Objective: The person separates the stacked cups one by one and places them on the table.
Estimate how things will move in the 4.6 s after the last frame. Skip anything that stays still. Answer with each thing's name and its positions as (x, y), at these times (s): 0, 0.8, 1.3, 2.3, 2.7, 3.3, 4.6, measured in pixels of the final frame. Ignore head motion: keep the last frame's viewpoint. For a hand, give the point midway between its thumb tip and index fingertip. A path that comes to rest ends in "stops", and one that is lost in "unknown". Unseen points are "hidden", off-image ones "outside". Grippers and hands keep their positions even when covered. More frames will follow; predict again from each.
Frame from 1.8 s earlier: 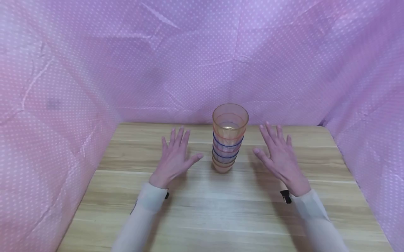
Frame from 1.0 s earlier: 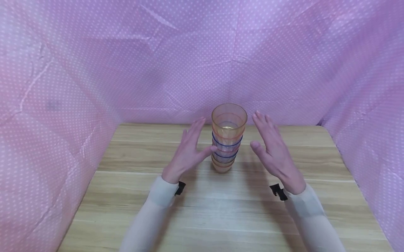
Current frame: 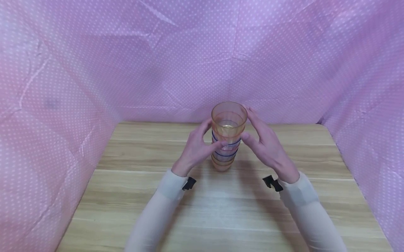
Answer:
right hand: (241, 118) (232, 120) (231, 119) (230, 121) (230, 121) (230, 121) (232, 117)

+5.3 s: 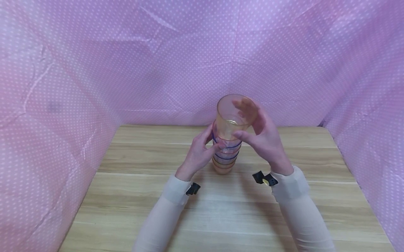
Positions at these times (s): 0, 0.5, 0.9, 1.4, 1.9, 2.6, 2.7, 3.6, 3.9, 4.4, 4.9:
translucent yellow plastic cup: (235, 117) (239, 115) (248, 114) (262, 120) (272, 128) (276, 138) (276, 139) (266, 144) (264, 145) (260, 146) (256, 147)
right hand: (237, 114) (242, 112) (251, 114) (264, 121) (276, 131) (278, 140) (277, 141) (267, 145) (266, 145) (261, 145) (256, 147)

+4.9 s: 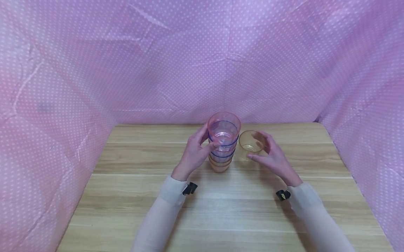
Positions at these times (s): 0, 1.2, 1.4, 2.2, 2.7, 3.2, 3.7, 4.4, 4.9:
translucent yellow plastic cup: (252, 145) (248, 148) (248, 148) (248, 149) (245, 150) stops
right hand: (252, 145) (249, 147) (249, 148) (250, 148) (257, 140) (258, 133) (240, 132) (230, 130) (231, 131)

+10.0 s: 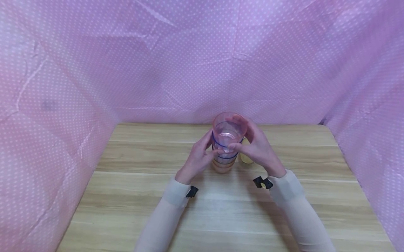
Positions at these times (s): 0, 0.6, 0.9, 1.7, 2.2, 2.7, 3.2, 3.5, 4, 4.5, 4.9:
translucent pink plastic cup: (229, 131) (229, 130) (229, 130) (230, 128) (232, 128) (234, 126) (247, 124) (252, 124) (262, 126) (270, 128) (277, 131)
right hand: (229, 131) (229, 131) (229, 131) (230, 129) (231, 127) (235, 125) (246, 124) (252, 124) (262, 125) (269, 128) (276, 130)

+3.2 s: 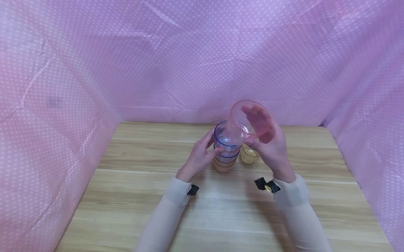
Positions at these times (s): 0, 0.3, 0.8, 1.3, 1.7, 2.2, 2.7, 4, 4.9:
translucent pink plastic cup: (248, 122) (254, 122) (263, 125) (271, 127) (277, 130) (284, 135) (287, 138) (288, 145) (283, 148)
right hand: (248, 123) (254, 122) (263, 125) (270, 127) (277, 129) (283, 133) (288, 137) (288, 144) (285, 147)

